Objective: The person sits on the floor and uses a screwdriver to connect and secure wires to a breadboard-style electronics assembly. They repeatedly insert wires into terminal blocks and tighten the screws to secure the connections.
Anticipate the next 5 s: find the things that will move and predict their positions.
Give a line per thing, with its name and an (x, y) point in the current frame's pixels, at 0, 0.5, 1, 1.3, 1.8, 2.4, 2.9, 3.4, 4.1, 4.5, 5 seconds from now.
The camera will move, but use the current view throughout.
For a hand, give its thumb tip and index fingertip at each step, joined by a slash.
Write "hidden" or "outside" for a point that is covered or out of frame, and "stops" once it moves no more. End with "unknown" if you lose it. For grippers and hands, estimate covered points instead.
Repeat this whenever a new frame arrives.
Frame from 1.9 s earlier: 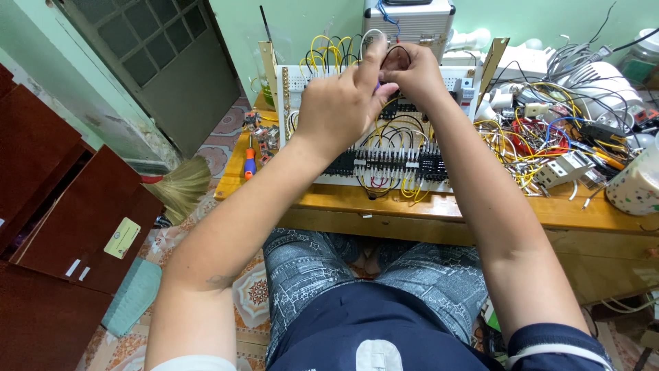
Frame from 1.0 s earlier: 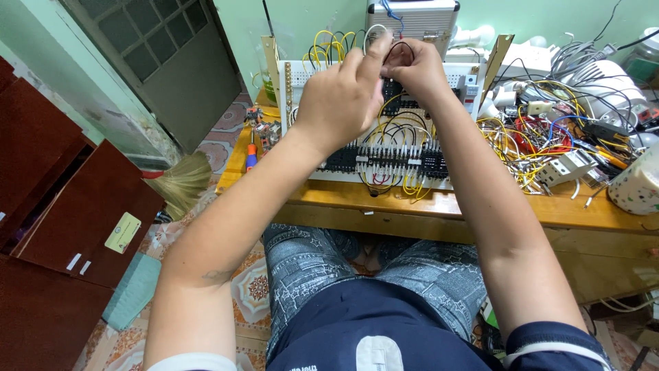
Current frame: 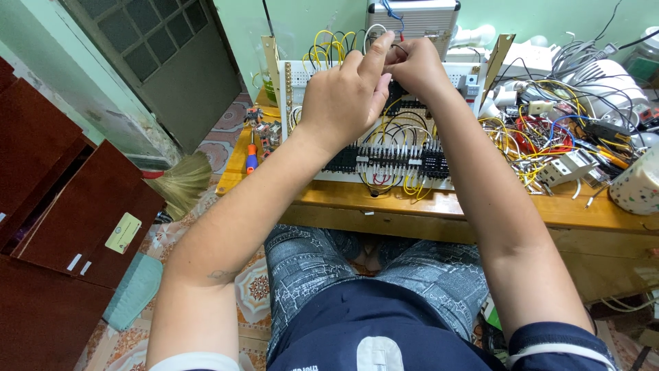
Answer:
short black jumper wire: (399, 47) (400, 46) (401, 46) (403, 46) (407, 46) hidden hidden (413, 52) (410, 43) (396, 38) (390, 38)
left hand: (389, 78)/(388, 33) (386, 87)/(406, 33) (386, 79)/(383, 38) (391, 82)/(390, 37) (396, 77)/(405, 34) (390, 98)/(414, 39) (367, 87)/(402, 71) (370, 85)/(390, 67) (387, 86)/(402, 68) (389, 82)/(399, 61) (396, 86)/(412, 59)
right hand: (384, 68)/(388, 73) (388, 68)/(403, 68) (379, 71)/(388, 71) (385, 70)/(390, 69) (391, 70)/(410, 68) (392, 56)/(398, 68) (401, 63)/(400, 69) (427, 65)/(424, 62) (398, 58)/(400, 58) (395, 62)/(401, 60) (403, 67)/(402, 65)

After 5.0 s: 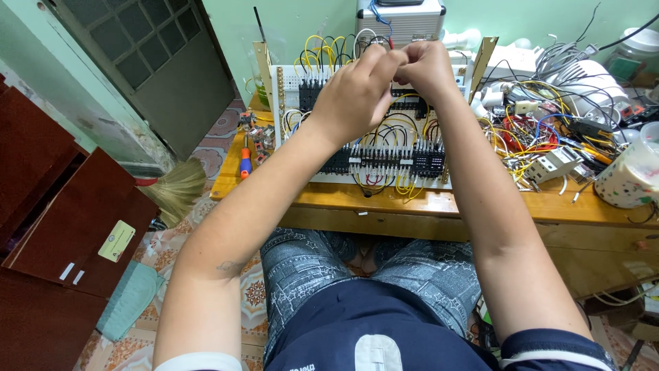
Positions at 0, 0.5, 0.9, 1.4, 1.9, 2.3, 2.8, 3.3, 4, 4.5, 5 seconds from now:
orange and blue screwdriver: hidden hidden hidden hidden (382, 57) (378, 68) (382, 74) hidden hidden hidden hidden
left hand: (385, 88)/(400, 62) (405, 82)/(410, 40) (408, 74)/(411, 22) (401, 75)/(409, 18) (394, 52)/(380, 42) (390, 59)/(377, 51) (394, 67)/(384, 53) (403, 70)/(407, 42) (406, 71)/(402, 33) (401, 71)/(412, 37) (388, 83)/(421, 63)
right hand: (392, 70)/(391, 68) (398, 67)/(401, 73) (392, 70)/(391, 72) (390, 70)/(389, 73) (387, 67)/(387, 69) (388, 69)/(385, 69) (393, 76)/(387, 74) (402, 75)/(403, 78) (401, 77)/(398, 78) (396, 68)/(414, 69) (401, 65)/(397, 74)

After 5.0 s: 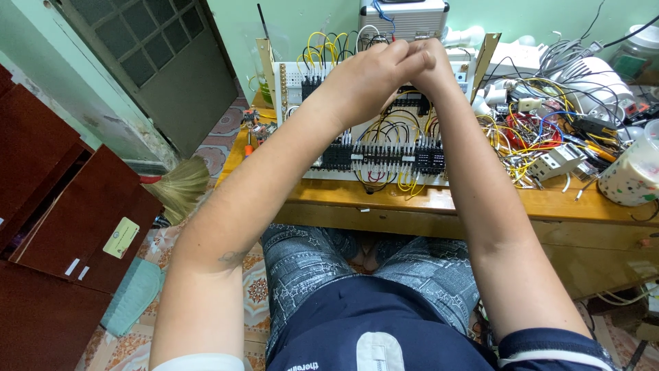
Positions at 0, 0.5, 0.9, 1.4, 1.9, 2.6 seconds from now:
orange and blue screwdriver: hidden (385, 95) (278, 105) (300, 235) stops
left hand: (392, 80)/(424, 60) (387, 98)/(389, 72) (279, 136)/(277, 104) (306, 243)/(309, 239) stops
right hand: (405, 62)/(401, 71) (391, 59)/(392, 65) (387, 63)/(391, 70) (385, 67)/(391, 69) (476, 33)/(475, 23) (499, 134)/(500, 137)

